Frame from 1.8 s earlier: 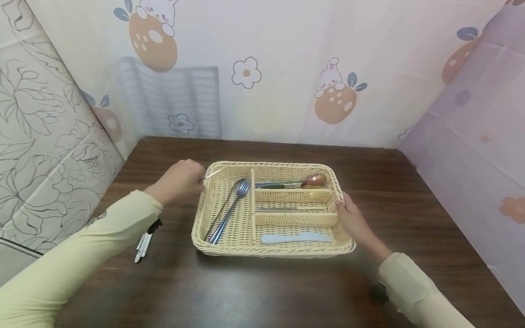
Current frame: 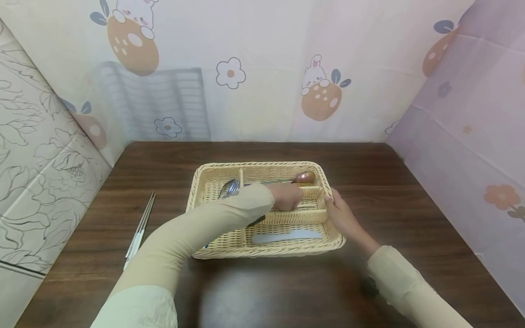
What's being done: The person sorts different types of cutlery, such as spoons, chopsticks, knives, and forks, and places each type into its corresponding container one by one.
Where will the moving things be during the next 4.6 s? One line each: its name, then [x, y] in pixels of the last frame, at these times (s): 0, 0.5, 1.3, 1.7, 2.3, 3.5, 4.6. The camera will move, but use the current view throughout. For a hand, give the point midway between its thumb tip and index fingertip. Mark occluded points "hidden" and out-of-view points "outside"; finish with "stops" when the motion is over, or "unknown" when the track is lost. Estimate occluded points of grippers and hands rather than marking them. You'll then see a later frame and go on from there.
metal chopstick: [141, 226] [141, 226] [141, 226] [141, 226] [140, 226] [136, 201] [276, 188]
left hand: [296, 204] [294, 207] [199, 189] [143, 219] [144, 227] [143, 204] [281, 192]

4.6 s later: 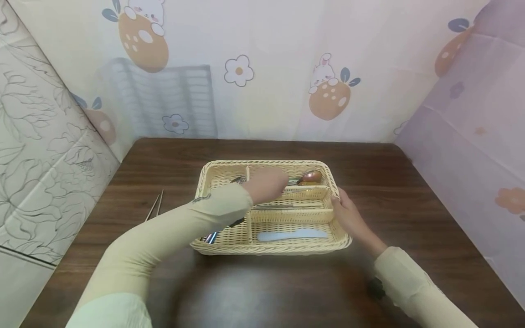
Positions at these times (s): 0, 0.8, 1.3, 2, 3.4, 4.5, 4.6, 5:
metal chopstick: [283, 187] [294, 200] [296, 204] hidden hidden hidden hidden hidden
white-handled metal chopstick: [151, 211] [151, 211] [151, 211] hidden [143, 210] [269, 187] [275, 189] [287, 200]
left hand: [288, 191] [299, 195] [297, 200] [251, 183] [152, 210] [279, 190] [286, 191] [298, 194]

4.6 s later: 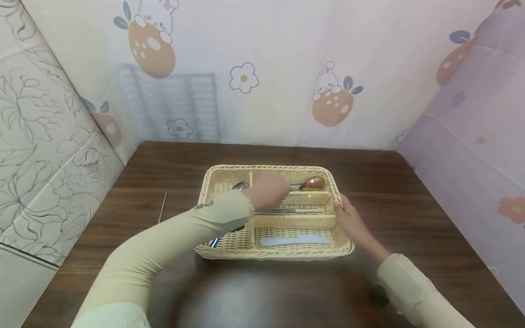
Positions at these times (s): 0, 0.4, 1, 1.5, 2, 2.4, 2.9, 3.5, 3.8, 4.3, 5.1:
white-handled metal chopstick: [279, 194] [289, 206] [294, 210] [297, 210] [296, 210] hidden hidden hidden hidden hidden hidden
white-handled metal chopstick: [162, 211] [162, 211] [162, 211] [162, 211] [162, 211] [162, 211] [162, 211] [162, 211] [153, 225] [157, 223] [234, 186]
left hand: [288, 196] [301, 199] [303, 207] [305, 209] [305, 208] [292, 202] [236, 197] [164, 223] [160, 226] [163, 223] [241, 186]

